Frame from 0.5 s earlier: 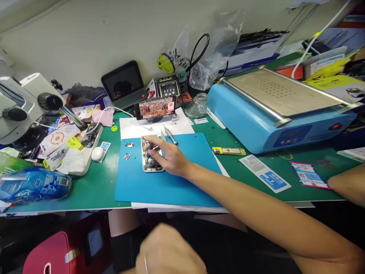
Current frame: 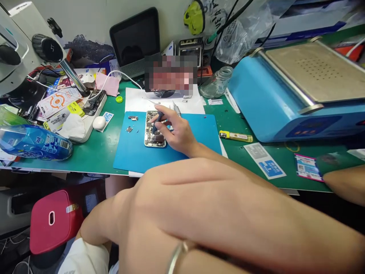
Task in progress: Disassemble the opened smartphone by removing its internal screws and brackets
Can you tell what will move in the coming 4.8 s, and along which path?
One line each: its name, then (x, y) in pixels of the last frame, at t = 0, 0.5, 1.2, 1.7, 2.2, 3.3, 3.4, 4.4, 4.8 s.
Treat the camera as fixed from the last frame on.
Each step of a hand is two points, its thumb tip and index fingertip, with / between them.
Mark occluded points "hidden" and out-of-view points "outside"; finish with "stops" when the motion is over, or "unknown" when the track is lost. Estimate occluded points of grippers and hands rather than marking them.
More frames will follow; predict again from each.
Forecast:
gray precision screwdriver with dark grip: (157, 122) (165, 119) (164, 117) (168, 115) (191, 96) (183, 116) (182, 117) stops
gray precision screwdriver: (177, 110) (177, 110) (177, 110) (177, 110) (177, 110) (177, 110) (177, 110) (177, 119) (174, 120)
right hand: (157, 125)/(152, 109) (160, 122)/(157, 103) (162, 120)/(161, 100) (163, 120)/(162, 102) (179, 101)/(179, 92) (176, 121)/(169, 123) (175, 121)/(169, 123) (180, 116)/(176, 112) (181, 118)/(174, 113)

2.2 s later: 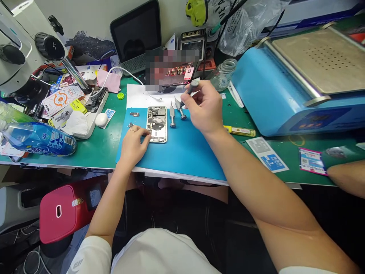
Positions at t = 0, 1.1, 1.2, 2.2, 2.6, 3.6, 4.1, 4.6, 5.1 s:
gray precision screwdriver with dark grip: (191, 89) (184, 110) (183, 110) (182, 108) (181, 109) (178, 114) stops
gray precision screwdriver with silver cap: (172, 115) (172, 115) (172, 115) (172, 115) (172, 115) (172, 115) (174, 110) (198, 100) (187, 98)
gray precision screwdriver: (180, 110) (180, 110) (180, 110) (179, 113) (175, 115) stops
right hand: (180, 94)/(180, 85) (177, 115)/(170, 118) (177, 116)/(170, 118) (181, 110)/(177, 107) (182, 112)/(175, 107) (170, 128)/(172, 125) (170, 114)/(176, 114) (166, 103)/(169, 90) (177, 105)/(178, 85)

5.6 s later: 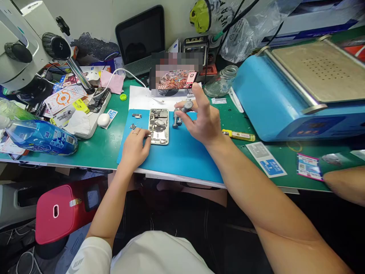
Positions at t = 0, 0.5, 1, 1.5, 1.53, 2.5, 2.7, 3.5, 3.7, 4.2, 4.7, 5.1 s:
gray precision screwdriver with silver cap: (186, 107) (172, 120) (168, 124) (168, 123) (168, 123) (167, 120) (169, 119) stops
right hand: (176, 113)/(177, 89) (160, 124)/(172, 115) (156, 129)/(166, 120) (158, 128)/(167, 118) (158, 127)/(168, 118) (159, 128)/(161, 103) (160, 125)/(166, 106) stops

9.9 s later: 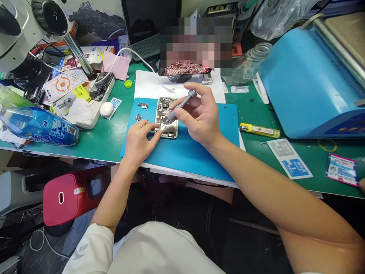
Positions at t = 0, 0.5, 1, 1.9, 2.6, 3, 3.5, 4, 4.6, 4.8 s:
gray precision screwdriver with silver cap: (180, 107) (171, 115) (167, 118) (162, 121) stops
left hand: (159, 131)/(159, 129) (154, 139)/(157, 130) (153, 140)/(158, 132) (147, 142)/(159, 132) (147, 142)/(159, 132) (147, 142)/(159, 132) (147, 142)/(158, 132) (147, 142)/(157, 133) (148, 141)/(158, 132) (150, 141)/(157, 132)
right hand: (175, 113)/(182, 86) (165, 125)/(169, 103) (163, 128)/(163, 109) (163, 128)/(155, 113) (163, 127)/(155, 116) (164, 127)/(155, 116) (164, 127)/(155, 115) (163, 125)/(154, 114) (162, 125)/(155, 111) (160, 124)/(154, 110)

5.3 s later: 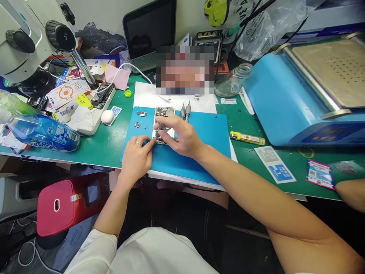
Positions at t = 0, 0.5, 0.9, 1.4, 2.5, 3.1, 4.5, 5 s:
gray precision screwdriver with silver cap: (159, 129) (159, 128) (158, 129) (158, 129) (194, 103) (214, 97) (195, 108) (192, 105)
left hand: (149, 147)/(155, 139) (149, 146)/(156, 138) (150, 147)/(156, 139) (149, 146)/(156, 138) (157, 149)/(159, 139) stops
right hand: (159, 132)/(152, 120) (159, 132)/(154, 118) (157, 133)/(151, 120) (159, 132)/(152, 119) (187, 109)/(193, 83) (209, 101)/(205, 84) (187, 112)/(186, 108) (187, 115)/(187, 120)

